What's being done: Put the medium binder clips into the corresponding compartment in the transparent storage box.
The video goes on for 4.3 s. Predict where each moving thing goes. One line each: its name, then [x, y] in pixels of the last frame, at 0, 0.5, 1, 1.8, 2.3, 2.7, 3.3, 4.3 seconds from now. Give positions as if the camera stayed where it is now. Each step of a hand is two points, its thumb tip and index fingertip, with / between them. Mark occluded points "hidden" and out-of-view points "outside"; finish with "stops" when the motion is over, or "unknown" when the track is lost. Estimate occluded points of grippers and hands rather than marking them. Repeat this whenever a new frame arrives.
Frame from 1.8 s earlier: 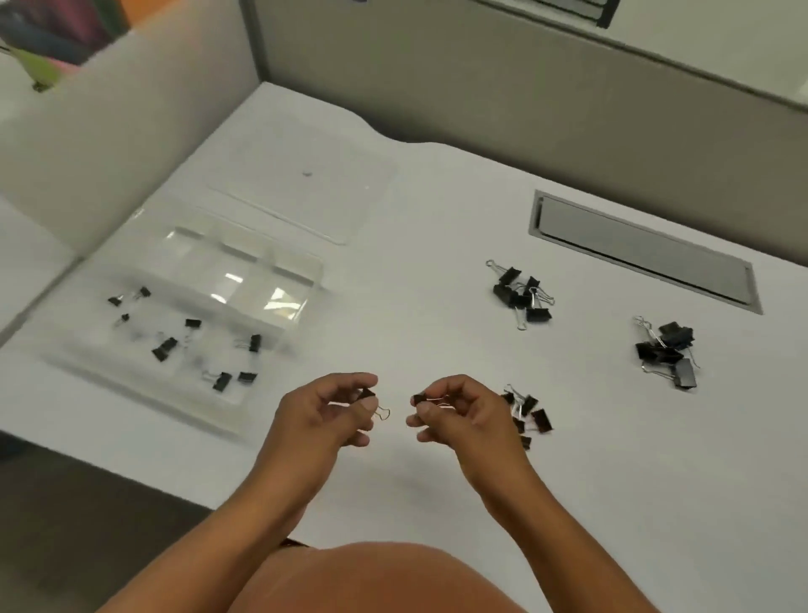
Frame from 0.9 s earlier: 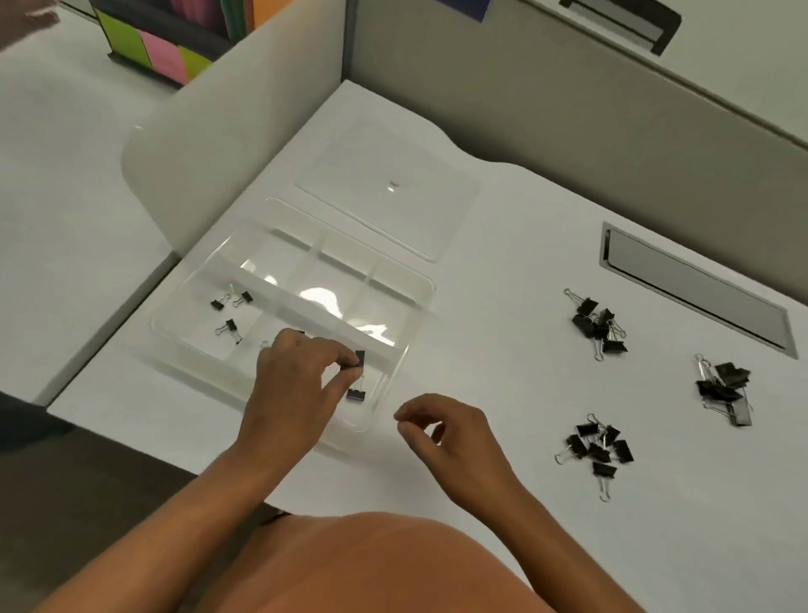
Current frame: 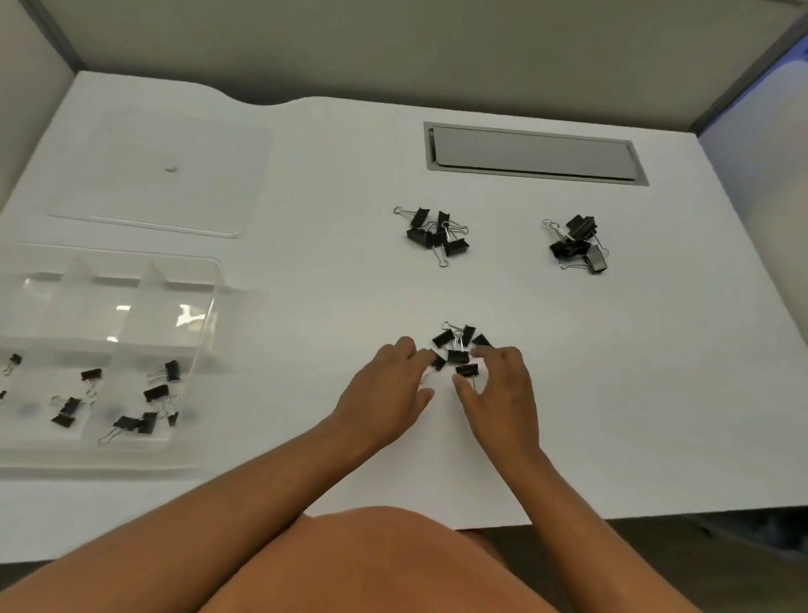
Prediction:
black binder clip: [437, 361] [432, 374] [413, 390] outside [39, 310] stops
black binder clip: [467, 370] [479, 385] [433, 375] [195, 401] [42, 278] [33, 299] stops
left hand: [430, 384]/[430, 355] [441, 379]/[439, 366] [417, 377]/[421, 377] outside outside outside [334, 373]/[341, 366] [447, 345]/[442, 343]
right hand: [459, 378]/[473, 354] [478, 391]/[480, 375] [441, 362]/[426, 369] [155, 393]/[122, 398] outside [43, 305]/[1, 281] [419, 380]/[404, 359] [490, 369]/[484, 345]

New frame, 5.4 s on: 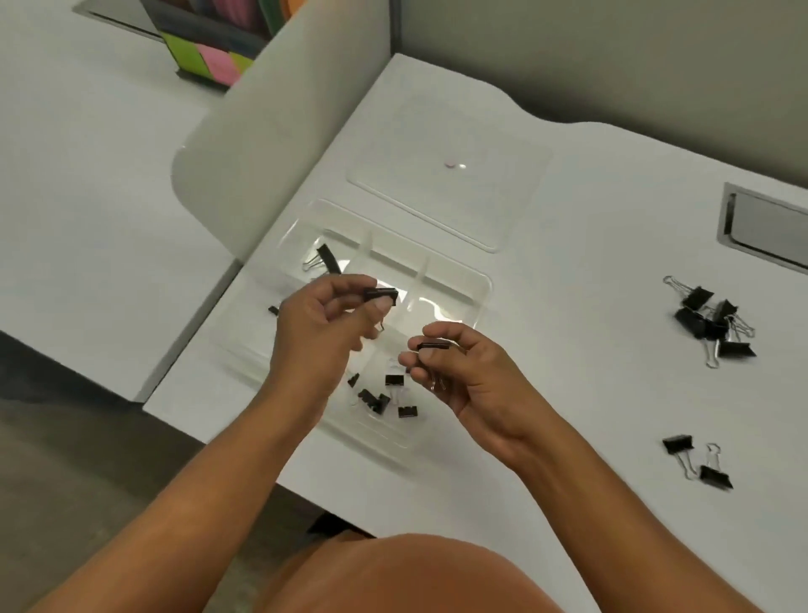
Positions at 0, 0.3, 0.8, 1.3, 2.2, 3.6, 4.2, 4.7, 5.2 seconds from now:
black binder clip: [380, 296] [323, 246] [325, 282] [325, 282] [325, 282] [325, 282] [325, 282] [325, 282] hidden
black binder clip: [432, 345] [357, 350] [321, 232] [326, 239] [326, 239] [326, 239] [326, 239] [326, 239] hidden
black binder clip: [678, 445] [678, 445] [678, 445] [678, 445] [667, 456] [359, 357] [308, 246] [323, 259] hidden
black binder clip: [715, 476] [715, 476] [715, 476] [715, 476] [719, 483] [390, 289] [360, 266] [337, 249] hidden
left hand: [384, 301]/[375, 285] [314, 250]/[318, 230] [274, 291]/[295, 274] [337, 336]/[360, 333] [670, 463]/[670, 443] [376, 361]/[359, 343] [320, 247]/[313, 237] [423, 297]/[435, 283] [660, 385]/[677, 358]
right hand: [423, 356]/[423, 334] [341, 351]/[342, 340] [323, 226]/[317, 219] [468, 335]/[453, 322] [706, 487]/[707, 474] [378, 293]/[386, 278] [380, 287]/[369, 277] [523, 396]/[515, 380] [715, 372]/[722, 350]

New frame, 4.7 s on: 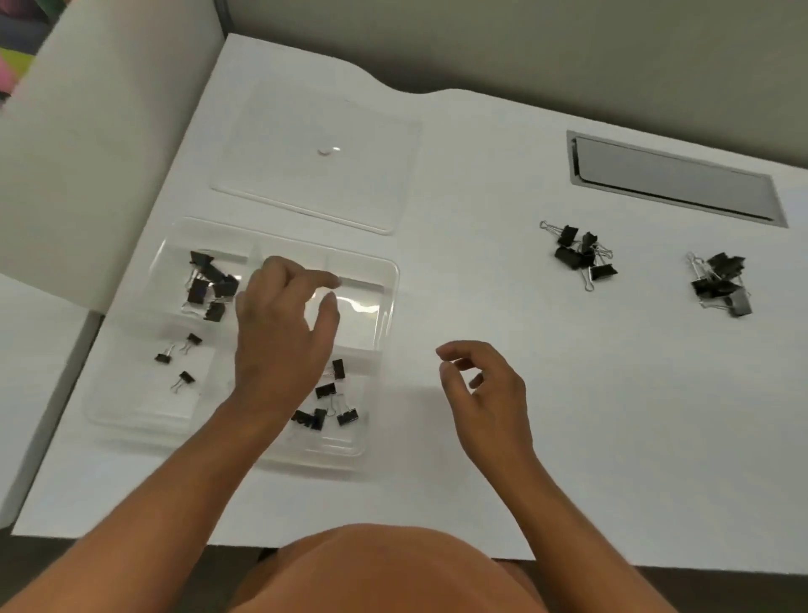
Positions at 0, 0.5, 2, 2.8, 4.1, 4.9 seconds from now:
medium black binder clip: [567, 257] [567, 257] [381, 316] [257, 312] hidden hidden
medium black binder clip: [602, 272] [602, 272] [477, 314] [282, 290] hidden hidden
medium black binder clip: [567, 235] [567, 235] [567, 235] [567, 235] hidden [578, 308]
medium black binder clip: [581, 262] [581, 262] [581, 262] [581, 262] [581, 262] [632, 238]
left hand: [326, 301]/[335, 283] [554, 317]/[560, 290] [399, 327]/[379, 288] [237, 316]/[250, 298] [553, 244]/[573, 217] [573, 298]/[574, 296]
right hand: [448, 367]/[437, 355] [589, 294]/[590, 274] [467, 319]/[479, 308] [286, 278]/[279, 278] [572, 265]/[601, 233] [642, 224]/[628, 219]

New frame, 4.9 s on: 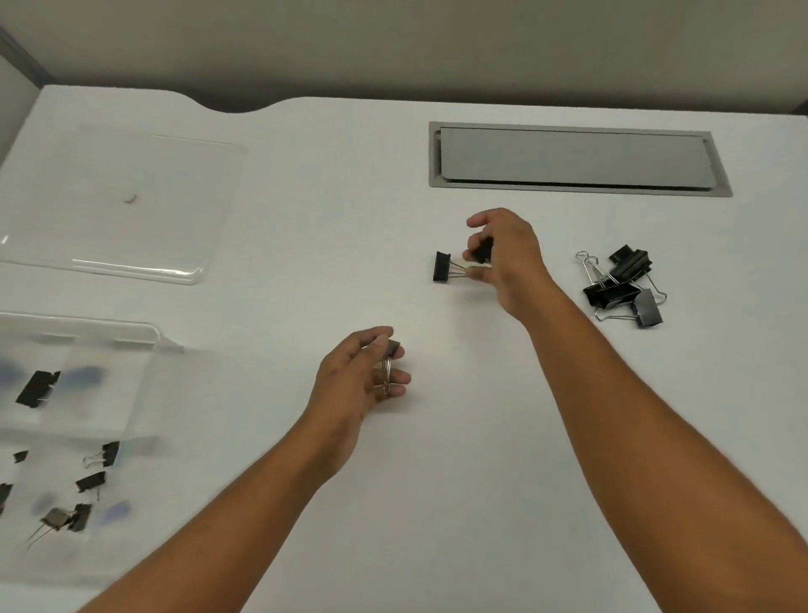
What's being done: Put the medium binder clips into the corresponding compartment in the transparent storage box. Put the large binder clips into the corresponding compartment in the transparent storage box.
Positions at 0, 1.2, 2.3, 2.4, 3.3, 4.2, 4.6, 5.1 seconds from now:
medium black binder clip: [391, 353] outside hidden hidden hidden hidden hidden hidden
medium black binder clip: [482, 250] outside outside outside outside hidden hidden hidden
medium black binder clip: [443, 267] [7, 437] outside hidden hidden hidden hidden hidden
left hand: [381, 342]/[393, 336] outside outside outside outside [561, 422]/[570, 382] [610, 338]/[623, 301] [611, 305]/[603, 293]
right hand: [487, 232]/[471, 228] outside outside outside outside/[33, 391] [603, 421]/[613, 398] [646, 342]/[660, 312] [634, 333]/[655, 312]

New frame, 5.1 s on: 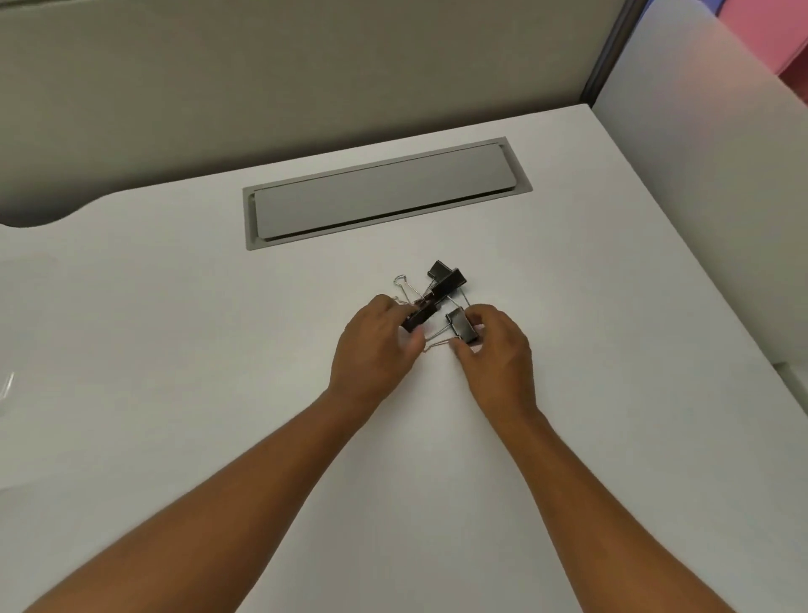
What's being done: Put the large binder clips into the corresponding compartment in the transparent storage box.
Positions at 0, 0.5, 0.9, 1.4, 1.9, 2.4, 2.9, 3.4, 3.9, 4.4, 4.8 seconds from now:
large black binder clip: [419, 317] [351, 368] [271, 477] outside outside outside outside outside stops
large black binder clip: [462, 326] [394, 382] [319, 477] outside outside outside stops
left hand: [417, 325]/[413, 314] [358, 377]/[352, 385] [275, 492]/[260, 476] outside outside outside outside outside [227, 479]/[236, 441] [415, 341]/[410, 299] [403, 318]/[402, 306]
right hand: [455, 343]/[463, 319] [397, 401]/[406, 359] [315, 472]/[299, 460] outside outside outside outside outside [287, 450]/[271, 441] [460, 299]/[449, 259] [462, 298]/[458, 273]

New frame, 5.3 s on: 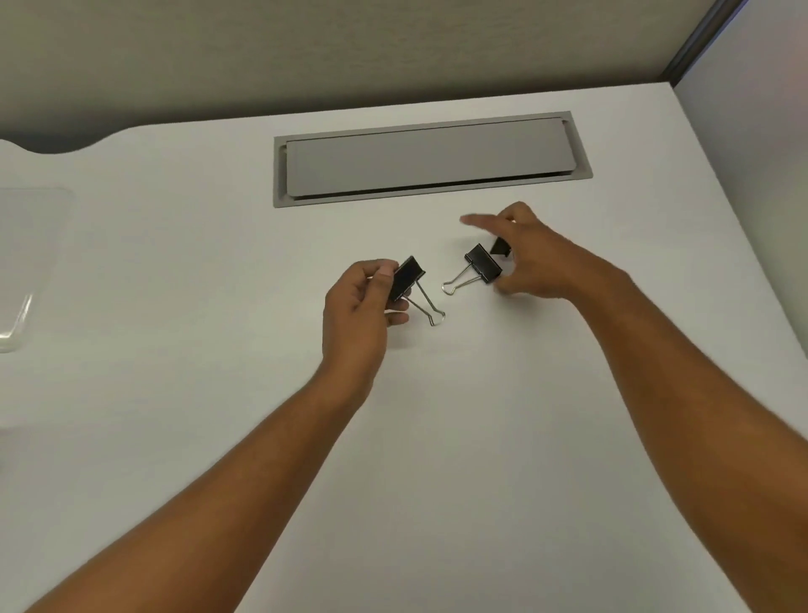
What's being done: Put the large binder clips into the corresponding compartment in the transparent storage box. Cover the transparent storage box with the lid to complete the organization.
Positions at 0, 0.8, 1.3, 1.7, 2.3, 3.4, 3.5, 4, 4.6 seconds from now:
large black binder clip: [404, 279] [160, 444] outside outside outside outside outside outside outside
large black binder clip: [501, 245] [263, 449] outside outside outside hidden hidden hidden hidden
large black binder clip: [482, 264] [242, 434] outside outside outside stops
left hand: [382, 272]/[397, 272] [151, 458]/[155, 437] outside outside outside outside outside outside outside
right hand: [502, 285]/[467, 225] [212, 476]/[221, 425] outside outside outside outside outside outside outside/[25, 266]

